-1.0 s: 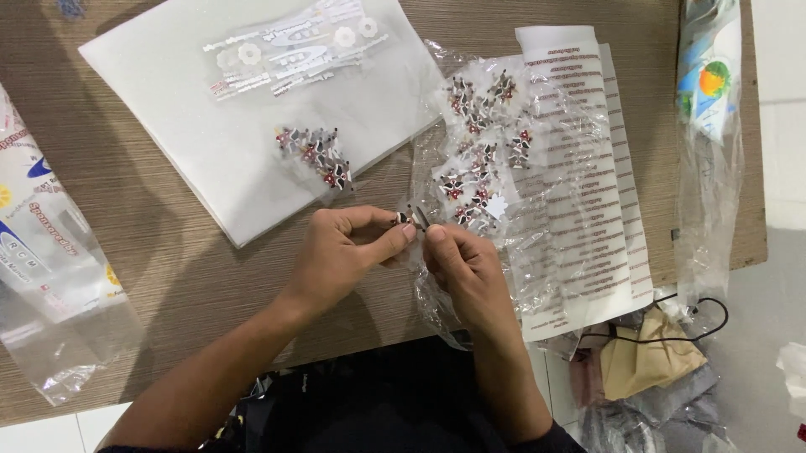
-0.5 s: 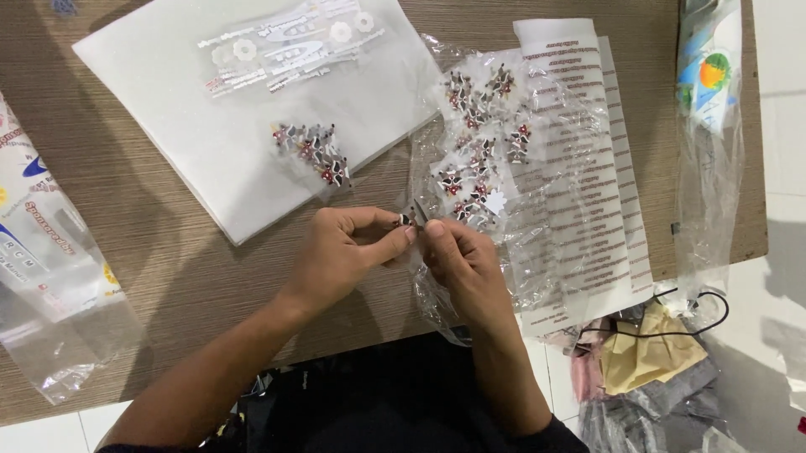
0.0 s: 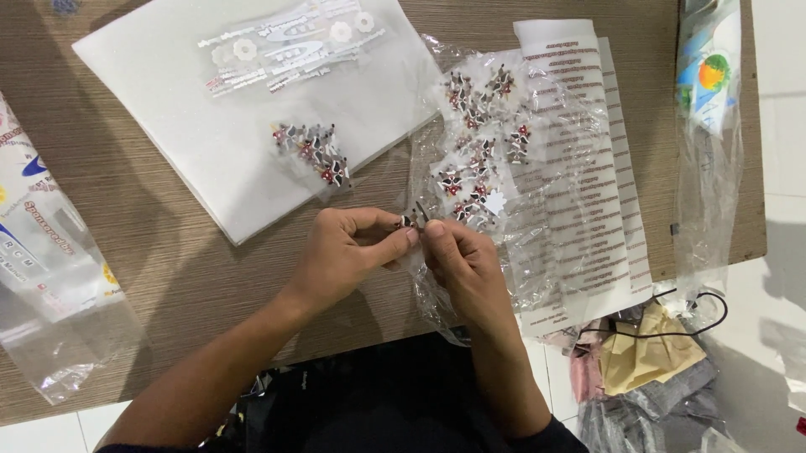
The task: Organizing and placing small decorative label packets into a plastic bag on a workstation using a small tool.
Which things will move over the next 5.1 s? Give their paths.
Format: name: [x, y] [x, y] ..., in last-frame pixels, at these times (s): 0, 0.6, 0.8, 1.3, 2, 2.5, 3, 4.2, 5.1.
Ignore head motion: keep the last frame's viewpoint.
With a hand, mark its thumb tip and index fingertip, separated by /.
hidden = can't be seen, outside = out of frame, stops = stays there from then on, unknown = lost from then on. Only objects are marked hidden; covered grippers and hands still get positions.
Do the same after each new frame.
small dark thread snips: [423, 219] [514, 213] [507, 212] [501, 213] [539, 220] [506, 250] [573, 211] [511, 215] [464, 221]
clear label with red and black cartoon figure: [405, 223] [372, 196] [335, 166] [327, 142] stops
clear label with red and black cartoon figure: hidden hidden hidden hidden [477, 212] [474, 204] [480, 219] [451, 205] [440, 204]
left hand: [415, 238]/[415, 228] [367, 205]/[364, 166] [337, 176]/[319, 130] [353, 163]/[334, 113] [457, 227]/[461, 205] [462, 203]/[467, 194] [467, 221]/[471, 204] [451, 220]/[452, 213] [446, 215]/[448, 214]
right hand: [432, 215]/[431, 263] [479, 209]/[488, 219] [466, 214]/[509, 194] [467, 216]/[499, 194] [523, 202]/[526, 201] [483, 224]/[483, 228] [538, 191]/[552, 189] [505, 217]/[480, 225] [473, 220]/[458, 260]

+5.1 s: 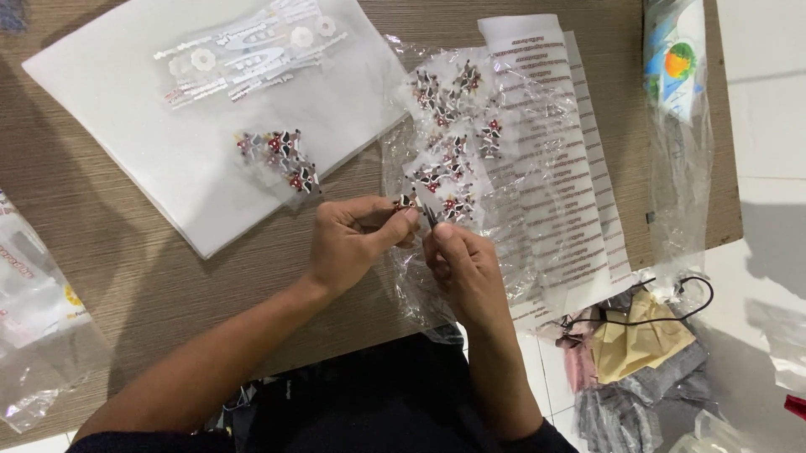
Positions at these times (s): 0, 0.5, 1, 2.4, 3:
left hand: [413, 215]/[416, 214] [417, 215]/[418, 212] [415, 218]/[416, 215] [427, 218]/[424, 213] [428, 222]/[425, 218]

